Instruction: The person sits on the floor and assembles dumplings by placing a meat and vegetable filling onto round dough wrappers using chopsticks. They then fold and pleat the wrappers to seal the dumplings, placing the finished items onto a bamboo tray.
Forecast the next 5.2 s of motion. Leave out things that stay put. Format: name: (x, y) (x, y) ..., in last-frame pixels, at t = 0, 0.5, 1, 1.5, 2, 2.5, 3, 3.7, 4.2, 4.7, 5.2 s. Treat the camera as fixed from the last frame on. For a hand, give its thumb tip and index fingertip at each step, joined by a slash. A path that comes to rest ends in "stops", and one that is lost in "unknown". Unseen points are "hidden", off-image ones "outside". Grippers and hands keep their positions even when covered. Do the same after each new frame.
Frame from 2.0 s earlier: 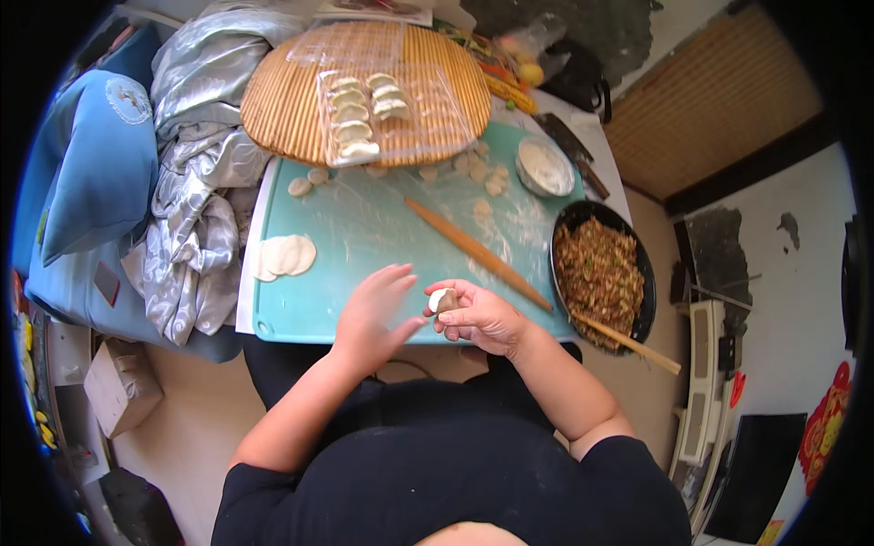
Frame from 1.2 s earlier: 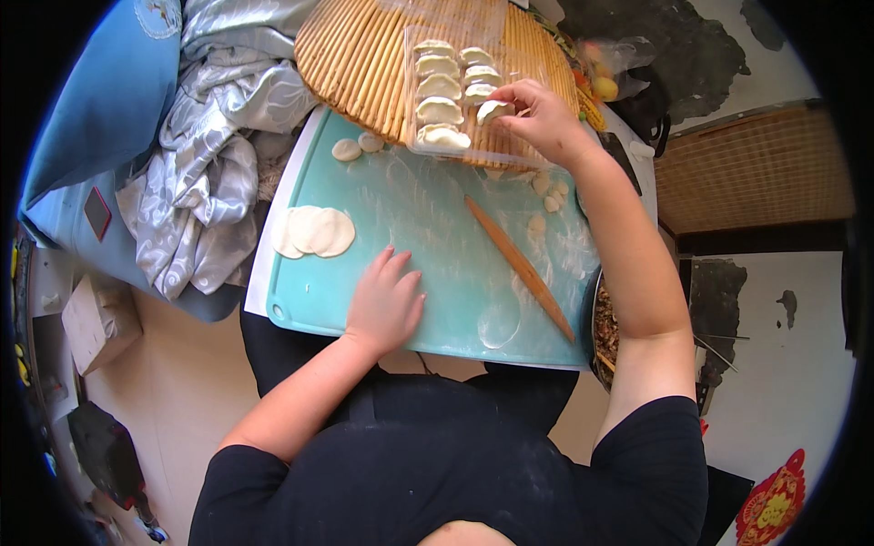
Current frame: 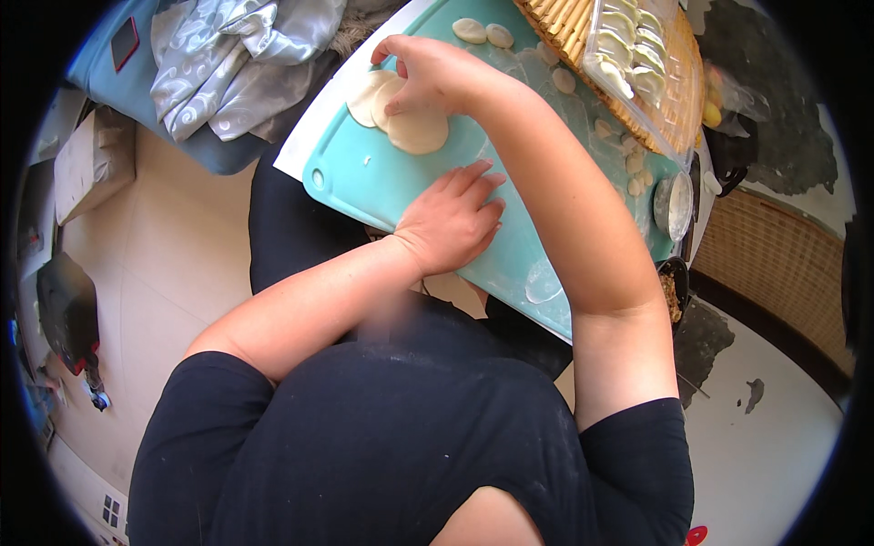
round dough wrapper: (418, 127) (423, 133) (479, 194) (527, 211) (613, 292) (602, 328) (582, 339) (577, 340) (629, 335) (634, 332) (630, 341)
round dough wrapper: (389, 105) (449, 118) (521, 223) stops
pair of wooden chopsticks: (609, 367) (609, 367) (609, 367) (609, 367) (628, 374) (624, 390) (618, 385) (613, 382) (624, 370) (567, 390) (642, 406)
left hand: (488, 225)/(499, 203) (478, 218)/(495, 202) (477, 190)/(468, 166) (521, 207)/(521, 204) (624, 282)/(628, 261) (614, 327)/(621, 303) (606, 331)/(596, 324) (600, 334)/(592, 331) (650, 328)/(641, 330) (655, 310)/(650, 330) (650, 319)/(646, 338)
right hand: (395, 107)/(385, 70) (458, 127)/(467, 115) (552, 276)/(553, 270) (600, 424)/(600, 418) (654, 398)/(653, 387) (653, 391)/(649, 383) (645, 381)/(640, 375) (639, 382)/(632, 372) (650, 392)/(643, 382) (602, 411)/(619, 409) (666, 439)/(665, 425)

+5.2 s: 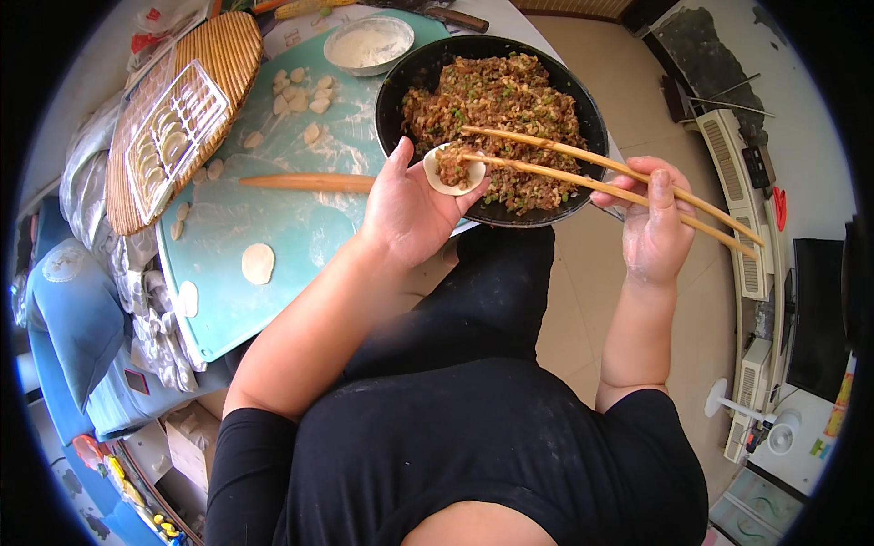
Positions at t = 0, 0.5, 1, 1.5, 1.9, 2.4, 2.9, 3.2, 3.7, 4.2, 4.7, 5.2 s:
round dough wrapper: (453, 168) (454, 181) (440, 176) (438, 181) (433, 187) (433, 190) (438, 194) (440, 199) (442, 200) (444, 206) (441, 214) (434, 211)
pair of wooden chopsticks: (612, 177) (588, 186) (614, 158) (585, 239) (576, 245) (618, 200) (599, 205) (600, 205) (614, 208) (580, 206) (574, 196) (565, 196)
left hand: (407, 139)/(468, 138) (403, 143)/(472, 152) (391, 145)/(456, 147) (388, 151)/(455, 152) (383, 159)/(447, 156) (384, 158)/(450, 158) (387, 161)/(454, 161) (392, 161)/(461, 167) (384, 158)/(459, 163) (388, 164)/(465, 172) (386, 170)/(464, 177) (381, 171)/(454, 177)
right hand: (665, 171)/(633, 159) (639, 167)/(602, 170) (671, 153)/(644, 150) (620, 250)/(595, 226) (625, 279)/(595, 241) (678, 213)/(643, 200) (663, 197)/(625, 191) (660, 194)/(622, 191) (705, 215)/(666, 205) (659, 180)/(620, 187) (652, 165)/(612, 171) (644, 172)/(606, 180)

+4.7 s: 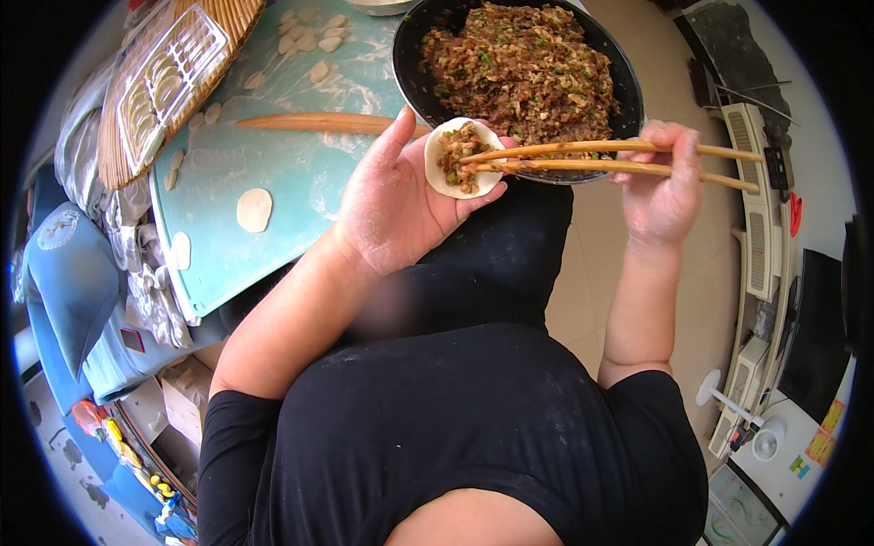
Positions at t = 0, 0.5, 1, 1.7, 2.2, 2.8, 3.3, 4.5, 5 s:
round dough wrapper: (464, 158) (456, 154) (450, 144) (444, 145) (451, 154) (447, 154) (443, 156) (434, 184) (431, 191)
pair of wooden chopsticks: (610, 157) (599, 156) (634, 150) (649, 150) (599, 162) (599, 157) (592, 160) (593, 166) (595, 173)
left hand: (405, 104)/(493, 120) (397, 106)/(481, 120) (396, 103)/(471, 108) (396, 110)/(465, 107) (392, 110)/(476, 113) (385, 108)/(471, 112) (380, 113)/(465, 113) (372, 131)/(463, 141) (372, 136)/(460, 152)
right hand: (699, 139)/(657, 137) (687, 146)/(648, 146) (715, 162)/(674, 149) (666, 128)/(641, 130) (681, 153)/(639, 150) (681, 152)/(643, 149) (681, 158)/(640, 152) (673, 115)/(631, 132) (680, 123)/(635, 140)

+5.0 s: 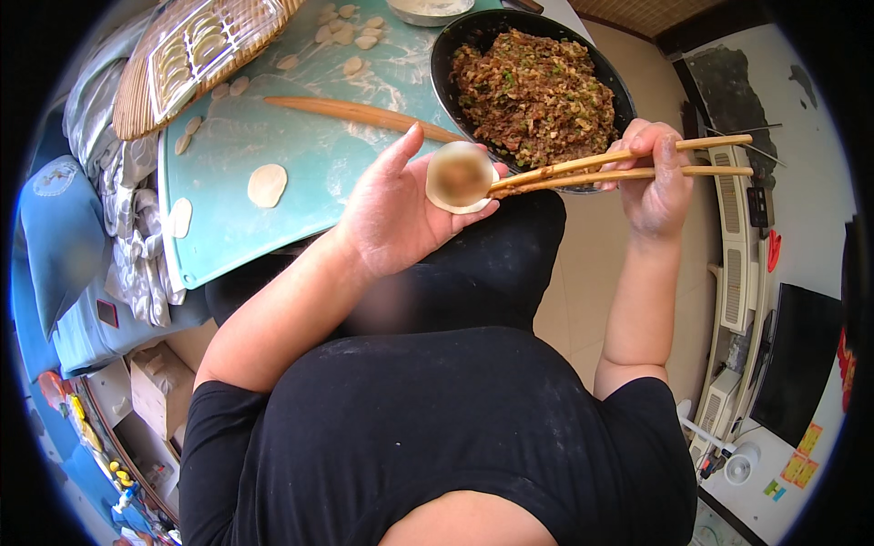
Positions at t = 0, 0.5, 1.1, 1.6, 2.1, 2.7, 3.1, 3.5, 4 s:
round dough wrapper: (460, 179) (456, 180) (453, 186) (439, 180) (422, 168) (408, 153) (397, 157) (379, 194) (377, 201)
pair of wooden chopsticks: (612, 167) (600, 161) (575, 162) (563, 164) (541, 173) (347, 293) (367, 303) (602, 189) (565, 213)
left hand: (415, 122)/(490, 148) (410, 126)/(484, 149) (401, 129)/(481, 153) (389, 130)/(465, 146) (366, 126)/(442, 128) (354, 121)/(425, 115) (350, 123)/(410, 120) (348, 165)/(387, 166) (346, 174)/(400, 173)
right hand: (673, 140)/(637, 152) (657, 128)/(624, 142) (640, 128)/(609, 141) (642, 137)/(606, 142) (640, 156)/(601, 155) (518, 312)/(519, 265) (537, 315)/(531, 264) (600, 161)/(593, 164) (530, 221)/(537, 228)

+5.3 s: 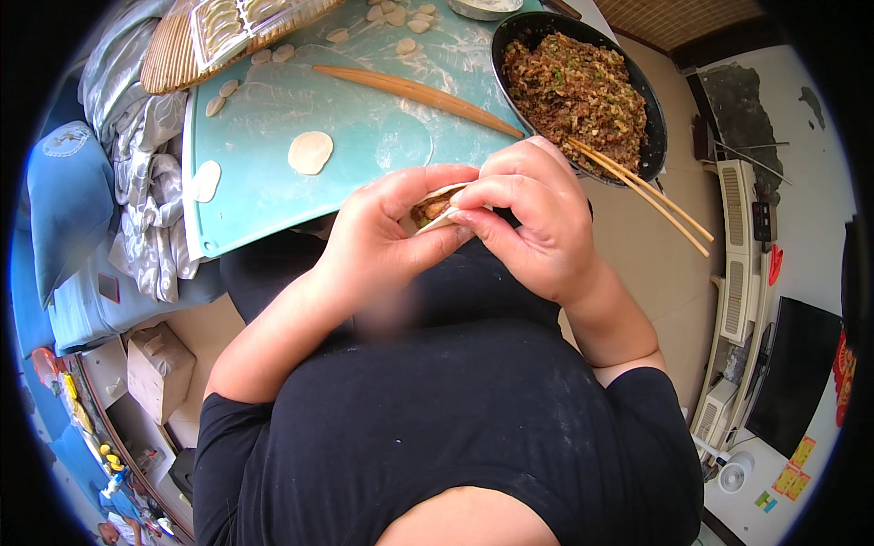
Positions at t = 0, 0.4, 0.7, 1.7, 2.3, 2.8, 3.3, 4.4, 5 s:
round dough wrapper: (438, 207) (441, 214) (432, 217) (435, 195) (428, 182) (423, 185) (423, 187) (420, 183) (414, 199)
left hand: (469, 234)/(467, 174) (468, 229)/(456, 136) (465, 236)/(458, 138) (442, 224)/(443, 163) (433, 213)/(428, 148) (423, 210)/(427, 155) (426, 215)/(429, 154) (432, 203)/(424, 148) (438, 216)/(432, 168)
right hand: (466, 213)/(472, 197) (467, 218)/(469, 187) (462, 218)/(466, 204) (495, 194)/(494, 181) (465, 206)/(477, 197) (453, 206)/(466, 194) (472, 186)/(468, 168) (429, 204)/(444, 117) (435, 202)/(412, 170)

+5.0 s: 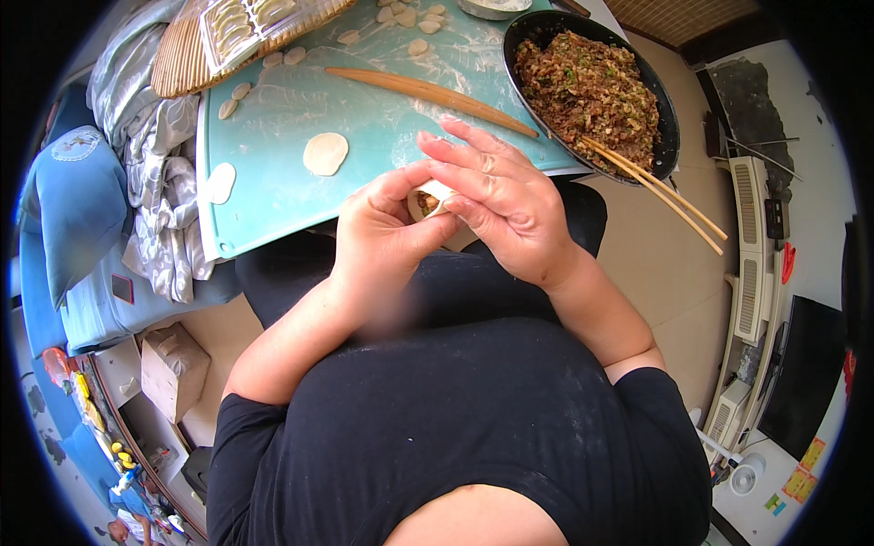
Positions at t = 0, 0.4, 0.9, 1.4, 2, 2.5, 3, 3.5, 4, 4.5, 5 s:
round dough wrapper: (432, 199) (435, 210) (442, 192) (444, 200) (459, 177) (459, 178) (455, 184) (462, 180) (460, 185) (459, 194) (453, 203)
left hand: (455, 216)/(448, 169) (462, 224)/(461, 181) (449, 210)/(452, 158) (441, 198)/(446, 171) (435, 188)/(429, 181) (430, 197)/(434, 184) (425, 191)/(430, 166) (445, 206)/(441, 178) (432, 196)/(432, 185) (437, 206)/(443, 196) (444, 221)/(449, 184)
right hand: (453, 202)/(429, 170) (462, 204)/(444, 189) (478, 187)/(445, 139) (463, 219)/(442, 153) (461, 200)/(460, 150) (452, 203)/(455, 154) (463, 207)/(463, 168) (458, 196)/(459, 161) (459, 202)/(458, 164) (472, 193)/(455, 169) (469, 194)/(448, 179)

